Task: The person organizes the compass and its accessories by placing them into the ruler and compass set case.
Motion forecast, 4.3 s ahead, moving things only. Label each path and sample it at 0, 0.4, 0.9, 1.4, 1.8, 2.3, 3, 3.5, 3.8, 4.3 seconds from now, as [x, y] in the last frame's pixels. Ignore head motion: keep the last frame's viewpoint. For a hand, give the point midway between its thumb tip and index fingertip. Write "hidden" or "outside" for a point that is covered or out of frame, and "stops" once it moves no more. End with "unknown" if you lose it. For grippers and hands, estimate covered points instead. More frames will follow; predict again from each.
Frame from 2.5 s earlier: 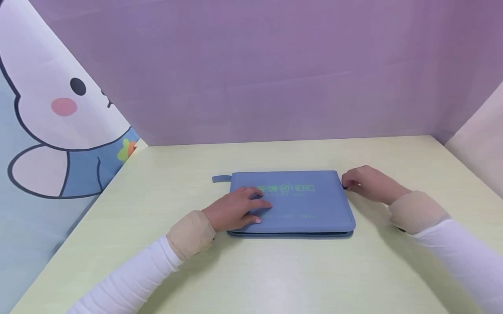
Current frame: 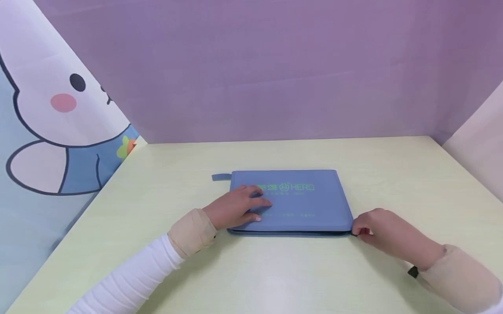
right hand: [358, 239] [357, 239] [346, 239] [337, 241] [333, 242] [323, 242] [303, 242] [291, 239] [285, 238] [281, 238]

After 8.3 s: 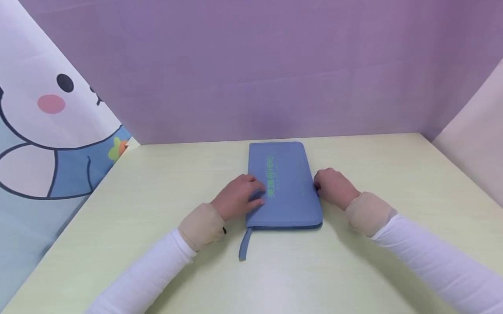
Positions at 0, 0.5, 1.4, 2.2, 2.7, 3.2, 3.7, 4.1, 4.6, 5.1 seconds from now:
right hand: [321, 191] [324, 192] [325, 197] [327, 206] [328, 213] [329, 223] [328, 228] [329, 233] [326, 235] [321, 237]

